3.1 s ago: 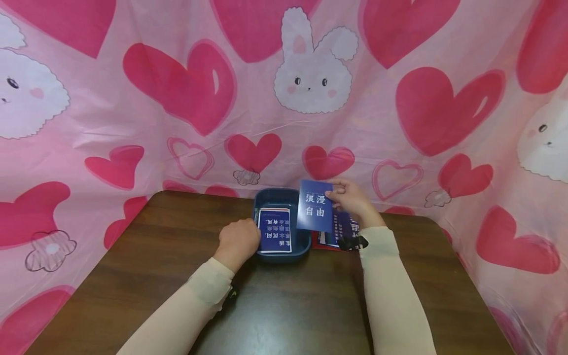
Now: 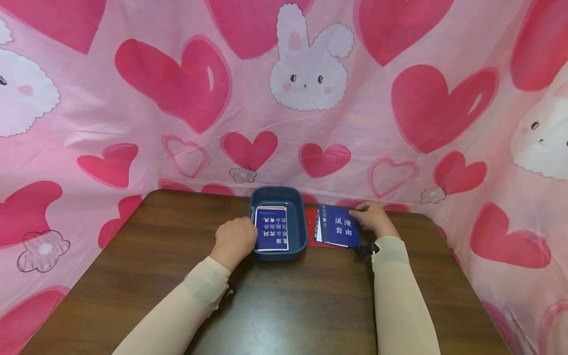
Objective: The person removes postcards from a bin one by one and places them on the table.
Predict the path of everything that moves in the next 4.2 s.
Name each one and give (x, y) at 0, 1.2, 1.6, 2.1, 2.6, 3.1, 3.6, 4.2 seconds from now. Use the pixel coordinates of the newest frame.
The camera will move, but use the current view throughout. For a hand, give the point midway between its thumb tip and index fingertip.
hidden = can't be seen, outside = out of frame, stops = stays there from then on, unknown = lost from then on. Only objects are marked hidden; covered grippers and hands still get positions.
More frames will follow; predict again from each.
blue postcard with rows of white characters: (272, 229) (272, 229) (272, 229) (273, 229) (277, 221) (289, 206) (324, 199) (349, 215)
right hand: (355, 213) (276, 207) (273, 215) (273, 218) (278, 204) (293, 190) (332, 187) (360, 203)

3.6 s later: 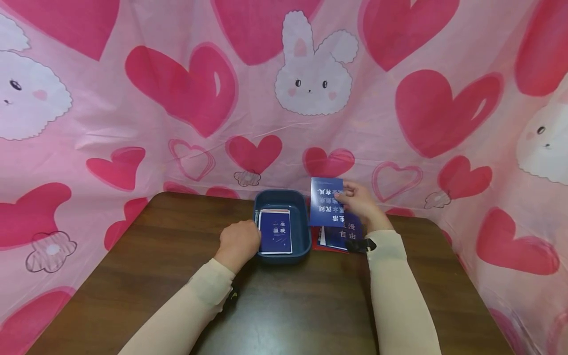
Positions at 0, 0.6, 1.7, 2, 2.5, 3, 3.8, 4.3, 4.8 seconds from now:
blue postcard with rows of white characters: (328, 202) (353, 219) (348, 231) stops
right hand: (336, 191) (364, 206) (361, 221) (360, 221) (359, 221) (351, 211) (295, 208) (278, 215) (273, 222)

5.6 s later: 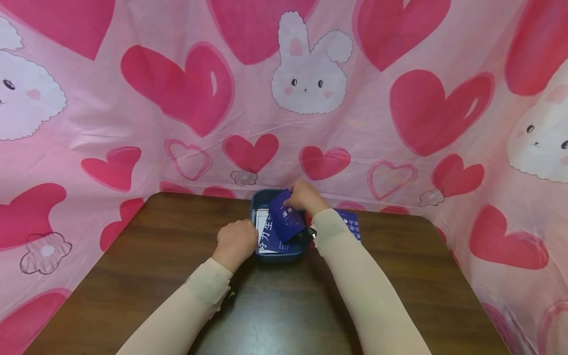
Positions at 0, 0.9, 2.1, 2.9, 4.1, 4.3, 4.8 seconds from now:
blue postcard with small characters and stars: (286, 215) (335, 206) (350, 225) (344, 228) stops
right hand: (286, 203) (341, 197) (359, 219) (358, 223) (322, 209) (305, 208) (277, 212)

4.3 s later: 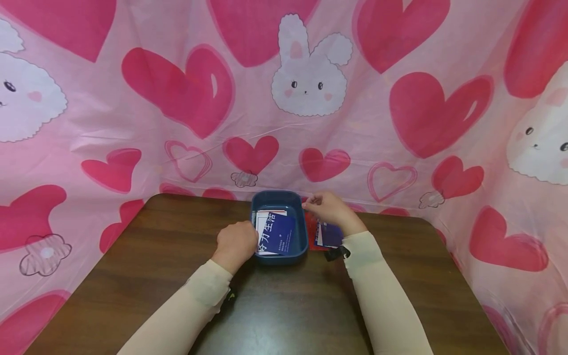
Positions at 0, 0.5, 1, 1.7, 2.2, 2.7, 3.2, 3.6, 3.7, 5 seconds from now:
blue postcard with a line of large characters: (277, 234) (277, 234) (276, 233) (274, 229) (278, 220) (300, 210) (338, 207) (353, 213) (356, 217) (348, 231)
right hand: (305, 209) (277, 214) (274, 217) (278, 212) (284, 210) (305, 197) (344, 197) (361, 206) (363, 208) (362, 228)

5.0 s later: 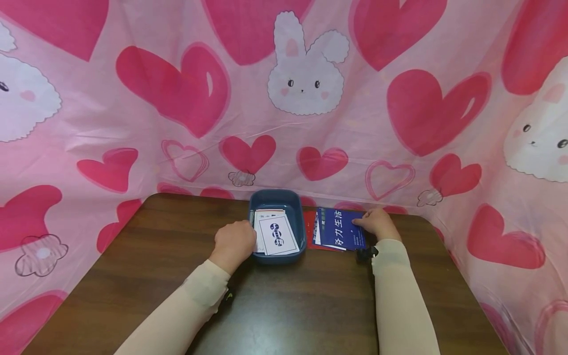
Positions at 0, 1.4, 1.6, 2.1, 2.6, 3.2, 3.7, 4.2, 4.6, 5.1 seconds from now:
white postcard with blue circles and border: (278, 235) (278, 235) (278, 235) (276, 234) (275, 237) (276, 227) (294, 205) (335, 206) (355, 215) (356, 224)
right hand: (361, 226) (301, 205) (282, 209) (273, 219) (273, 225) (281, 214) (301, 192) (345, 194) (366, 206) (368, 217)

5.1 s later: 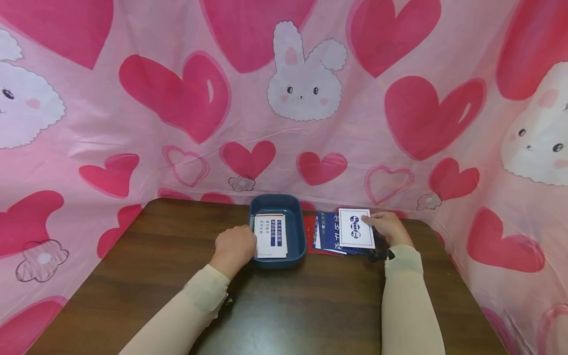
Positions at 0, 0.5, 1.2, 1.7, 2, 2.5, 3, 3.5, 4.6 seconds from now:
white postcard with blue text stripes: (271, 236) (271, 236) (271, 236) (271, 236) (271, 236) (271, 236) (271, 236) (271, 237) (275, 223)
right hand: (367, 221) (365, 227) (367, 230) (360, 218) (342, 210) (304, 209) (273, 220) (269, 226) (283, 213)

